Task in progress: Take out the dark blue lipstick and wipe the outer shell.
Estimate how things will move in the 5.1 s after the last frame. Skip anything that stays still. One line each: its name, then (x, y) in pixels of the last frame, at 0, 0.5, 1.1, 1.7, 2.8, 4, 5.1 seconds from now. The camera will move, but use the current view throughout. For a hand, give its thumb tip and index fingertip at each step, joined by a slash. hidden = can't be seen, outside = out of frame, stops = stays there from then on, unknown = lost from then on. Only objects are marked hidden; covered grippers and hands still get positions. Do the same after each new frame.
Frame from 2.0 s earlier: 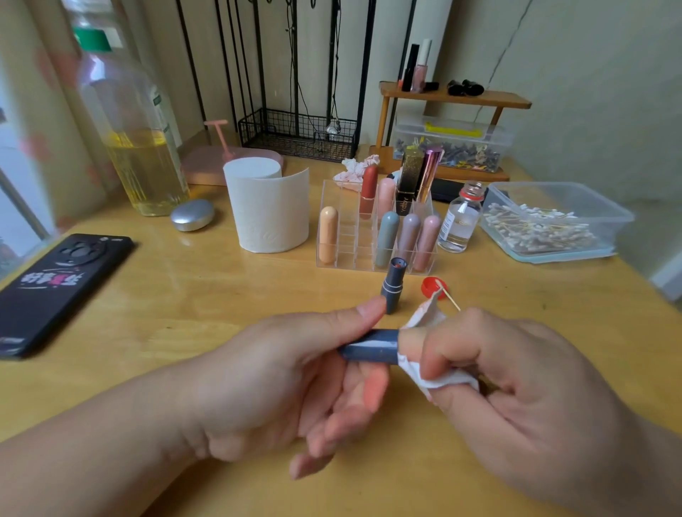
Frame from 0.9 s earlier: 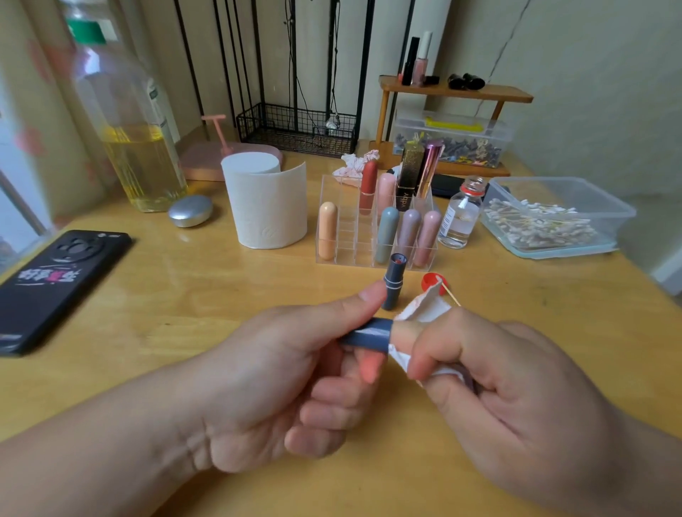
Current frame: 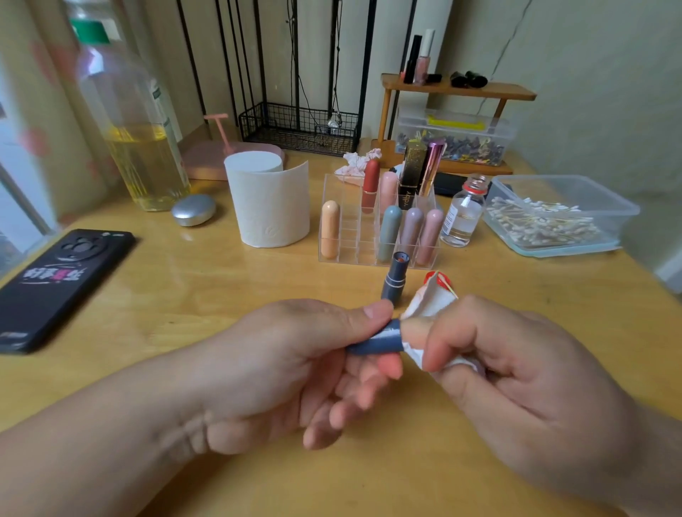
dark blue lipstick cap: (376, 339) (376, 325) (368, 330) (346, 288) hidden (327, 295) (327, 295)
dark blue lipstick tube: (395, 279) (395, 279) (395, 279) (395, 279) (399, 273) (417, 295) (433, 303)
stained white tissue sheet: (429, 314) (473, 383) (493, 342) (493, 327) (496, 303) (472, 332) (489, 357)
left hand: (394, 314)/(404, 376) (390, 340)/(394, 314) (387, 383)/(386, 326) (369, 323)/(368, 300) (414, 296)/(393, 229) (416, 309)/(445, 328) (450, 345)/(426, 373)
right hand: (433, 358)/(434, 368) (438, 345)/(439, 318) (471, 290)/(458, 279) (477, 279)/(475, 272) (486, 255)/(497, 254) (448, 292)/(418, 282) (441, 316)/(403, 313)

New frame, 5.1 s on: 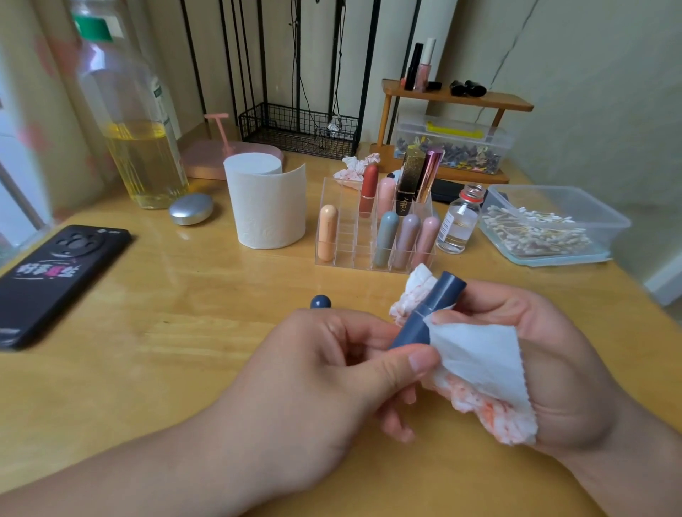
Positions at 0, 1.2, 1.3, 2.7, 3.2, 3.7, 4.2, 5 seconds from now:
dark blue lipstick tube: (426, 312) (440, 354) (437, 358) (437, 345) (439, 377) (454, 363) (433, 339) (430, 356)
stained white tissue sheet: (480, 366) (474, 405) (468, 410) (475, 399) (468, 423) (477, 422) (483, 397) (493, 402)
left hand: (442, 353)/(418, 380) (450, 405)/(412, 380) (442, 408)/(402, 385) (426, 367)/(409, 341) (430, 373)/(426, 400) (430, 367)/(397, 365) (428, 366)/(422, 346) (432, 385)/(426, 378)
right hand: (434, 325)/(398, 320) (435, 381)/(449, 349) (446, 386)/(442, 351) (448, 385)/(447, 325) (434, 401)/(445, 361) (443, 393)/(460, 358) (474, 346)/(450, 315) (459, 371)/(447, 333)

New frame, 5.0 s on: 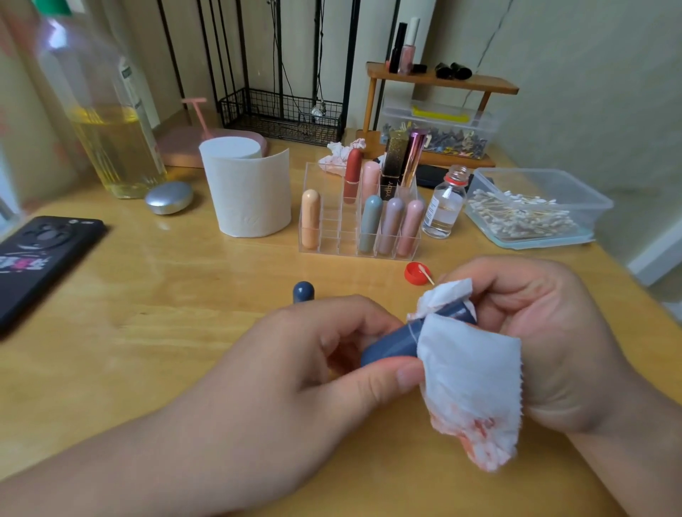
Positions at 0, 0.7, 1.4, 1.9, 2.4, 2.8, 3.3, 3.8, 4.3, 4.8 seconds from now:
dark blue lipstick tube: (410, 337) (409, 310) hidden hidden hidden hidden hidden hidden hidden hidden
stained white tissue sheet: (471, 378) (468, 355) hidden hidden hidden hidden hidden hidden hidden hidden
left hand: (412, 366)/(407, 360) (416, 345)/(431, 350) unknown
right hand: (436, 349)/(425, 312) (424, 327)/(400, 300) unknown

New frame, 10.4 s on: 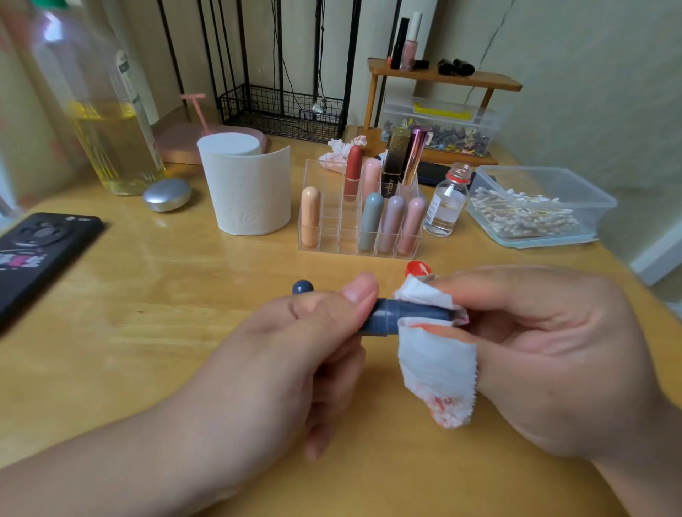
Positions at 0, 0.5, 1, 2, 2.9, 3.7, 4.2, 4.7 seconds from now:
dark blue lipstick cap: (303, 288) (303, 288) (303, 288) (303, 288) (303, 288) (303, 288) (302, 299) (363, 326)
dark blue lipstick tube: (396, 317) (390, 316) (395, 318) (412, 328) (410, 329) (309, 218) (334, 245) (362, 262)
stained white tissue sheet: hidden hidden (440, 363) (438, 373) (439, 382) (377, 407) (393, 406) (393, 406)
left hand: (377, 286)/(317, 360) (373, 291)/(355, 356) (390, 298)/(379, 355) (389, 307)/(372, 370) (409, 364)/(396, 335) (287, 210)/(304, 245) (319, 239)/(332, 264) (343, 262)/(380, 280)

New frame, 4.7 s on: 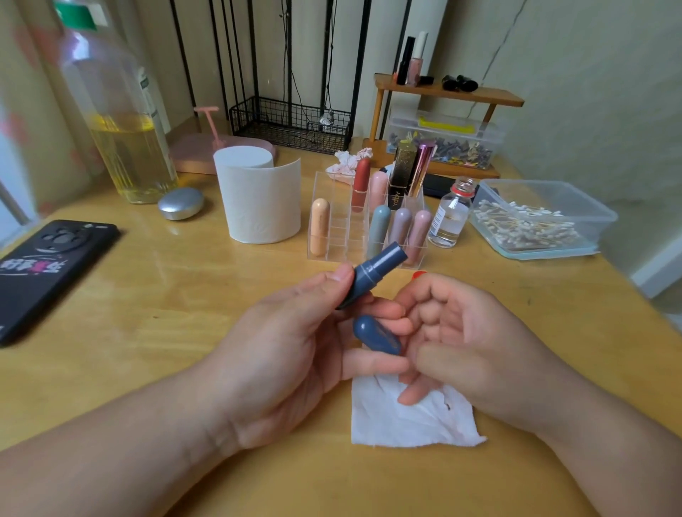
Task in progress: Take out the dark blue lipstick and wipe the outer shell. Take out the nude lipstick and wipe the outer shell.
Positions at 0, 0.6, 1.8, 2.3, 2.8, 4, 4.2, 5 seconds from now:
dark blue lipstick cap: (376, 335) (400, 331) (422, 286) (424, 289) (454, 260) (359, 215) stops
dark blue lipstick tube: (372, 273) (384, 283) (379, 304) (380, 307) (417, 286) (351, 245) stops
stained white tissue sheet: (410, 414) (410, 414) (410, 414) (410, 414) (436, 369) (352, 346) (359, 352) (410, 343)
left hand: (355, 272)/(389, 290) (367, 285)/(392, 294) (390, 317)/(389, 304) (394, 313)/(389, 312) (408, 426)/(422, 350) (322, 307)/(329, 273) (337, 307)/(337, 269) (343, 279)/(331, 267)
right hand: (411, 356)/(390, 323) (386, 337)/(388, 323) (438, 291)/(431, 271) (425, 293)/(413, 285) (457, 252)/(460, 245) (344, 220)/(351, 205) (352, 206)/(364, 172) (384, 319)/(384, 309)

